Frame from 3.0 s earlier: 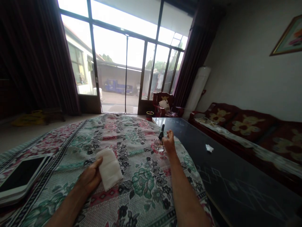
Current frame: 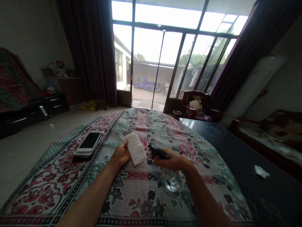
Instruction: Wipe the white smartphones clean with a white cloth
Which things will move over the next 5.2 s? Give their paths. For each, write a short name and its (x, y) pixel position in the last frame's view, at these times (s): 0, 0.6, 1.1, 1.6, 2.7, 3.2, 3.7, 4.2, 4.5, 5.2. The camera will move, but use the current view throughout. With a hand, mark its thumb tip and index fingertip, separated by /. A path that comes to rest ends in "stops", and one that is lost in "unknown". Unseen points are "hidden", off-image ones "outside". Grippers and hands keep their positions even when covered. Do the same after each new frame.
white cloth: (136, 149) (137, 152) (136, 152) (137, 152) (139, 151) (138, 151) (139, 151) (138, 152) (139, 153) (149, 148)
clear spray bottle with black nozzle: (168, 171) (187, 146) (193, 148) (191, 141) (188, 134) stops
left hand: (129, 141)/(134, 138) (132, 144)/(136, 140) (131, 144)/(135, 140) (133, 145)/(136, 140) (136, 146)/(139, 140) (135, 143)/(139, 139) (133, 141)/(139, 139) (134, 142)/(140, 140) (135, 142)/(140, 140) (110, 135)/(109, 129)
right hand: (156, 163)/(153, 160) (183, 138)/(182, 133) (189, 151)/(191, 138) (186, 144)/(192, 138) (184, 140)/(192, 135) (182, 143)/(195, 140) (161, 150)/(159, 144) (143, 144)/(138, 144) (142, 146)/(139, 145) (155, 140)/(157, 136)

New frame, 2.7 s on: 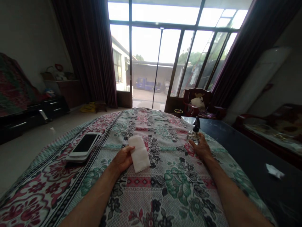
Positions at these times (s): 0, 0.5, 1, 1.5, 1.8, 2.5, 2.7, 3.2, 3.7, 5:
white cloth: (139, 153) (138, 154) (139, 153) (138, 154) (139, 155) (151, 150) stops
small white smartphone: (85, 143) (85, 143) (85, 143) (85, 143) (85, 143) (85, 143) (90, 140) (90, 140) (90, 139) (139, 147)
left hand: (135, 147)/(139, 141) (135, 144)/(139, 140) (133, 142)/(139, 140) (134, 143)/(140, 140) (135, 143)/(140, 141) (107, 137)/(106, 130) (96, 141)/(89, 135) (96, 144)/(89, 137) (91, 143)/(90, 138) (143, 152)/(139, 138)
right hand: (189, 140)/(197, 133) (186, 142)/(201, 138) (164, 151)/(162, 144) (143, 146)/(138, 146) (142, 148)/(139, 146) (157, 140)/(159, 136) (155, 141)/(156, 135) (120, 144)/(116, 138) (88, 141)/(87, 138) (154, 144)/(154, 144)

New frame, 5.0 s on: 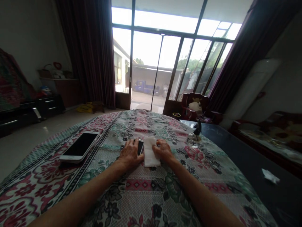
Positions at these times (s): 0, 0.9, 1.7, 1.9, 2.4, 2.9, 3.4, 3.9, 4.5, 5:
white cloth: (151, 153) (164, 129) (162, 149) (161, 153) (156, 146) (157, 153) (157, 153) (160, 146) (157, 153) (155, 145)
small white smartphone: (139, 148) (148, 154) (148, 156) (147, 154) (147, 155) (146, 154) (146, 152) (146, 152) (145, 151) (146, 153)
left hand: (144, 153)/(139, 139) (148, 165)/(143, 151) (144, 165)/(146, 167) (144, 166)/(144, 169) (145, 165)/(143, 169) (145, 165)/(143, 169) (146, 164)/(144, 168) stops
right hand: (155, 145)/(155, 146) (167, 134)/(168, 133) (149, 151)/(145, 150) (148, 157)/(144, 160) (144, 145)/(140, 147) (147, 155)/(140, 157) (148, 154)/(141, 156) (151, 145)/(146, 145) (145, 153)/(140, 154) (144, 143)/(140, 144)

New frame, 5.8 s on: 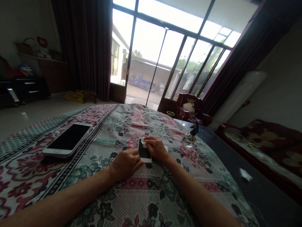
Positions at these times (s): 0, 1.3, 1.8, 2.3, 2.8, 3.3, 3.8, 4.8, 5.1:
white cloth: (158, 147) (160, 159) (156, 151) (155, 144) (161, 159) (158, 148) (160, 150) (154, 142) (154, 143)
left hand: (144, 160)/(139, 165) (138, 158)/(140, 153) (137, 159)/(137, 143) (140, 159)/(139, 148) stops
right hand: (147, 143)/(141, 143) (145, 160)/(138, 161) (141, 149)/(135, 149) (142, 140)/(137, 141) (145, 160)/(139, 159) (148, 144)/(143, 145) (148, 147)/(143, 147) (142, 139)/(138, 140) (143, 141)/(138, 142)

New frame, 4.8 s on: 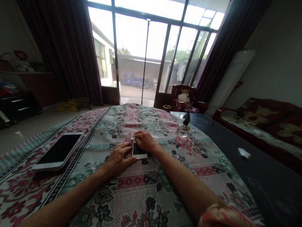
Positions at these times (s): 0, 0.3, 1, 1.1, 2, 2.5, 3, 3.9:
white cloth: (148, 139) (148, 139) (152, 144) (152, 142) (153, 147) (156, 144) (154, 150) (155, 142)
right hand: (136, 138)/(132, 140) (136, 140)/(132, 141) (143, 144)/(137, 145) (143, 140)/(138, 142) (140, 151)/(134, 153) (145, 145)/(140, 146) (141, 150)/(138, 150) (145, 139)/(143, 142)

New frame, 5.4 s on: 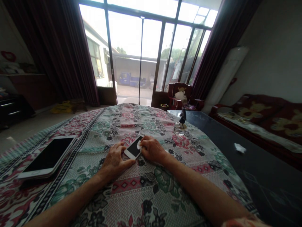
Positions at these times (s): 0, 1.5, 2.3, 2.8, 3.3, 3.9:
left hand: (133, 159)/(128, 150) (133, 159)/(128, 150) (133, 159)/(128, 150) (125, 157)/(128, 150) (126, 151)/(128, 151) (124, 152)/(127, 152)
right hand: (143, 148)/(139, 148) (139, 148)/(134, 149) (146, 146)/(139, 146) (134, 160)/(130, 160) (144, 149)/(141, 150) (137, 157)/(134, 161)

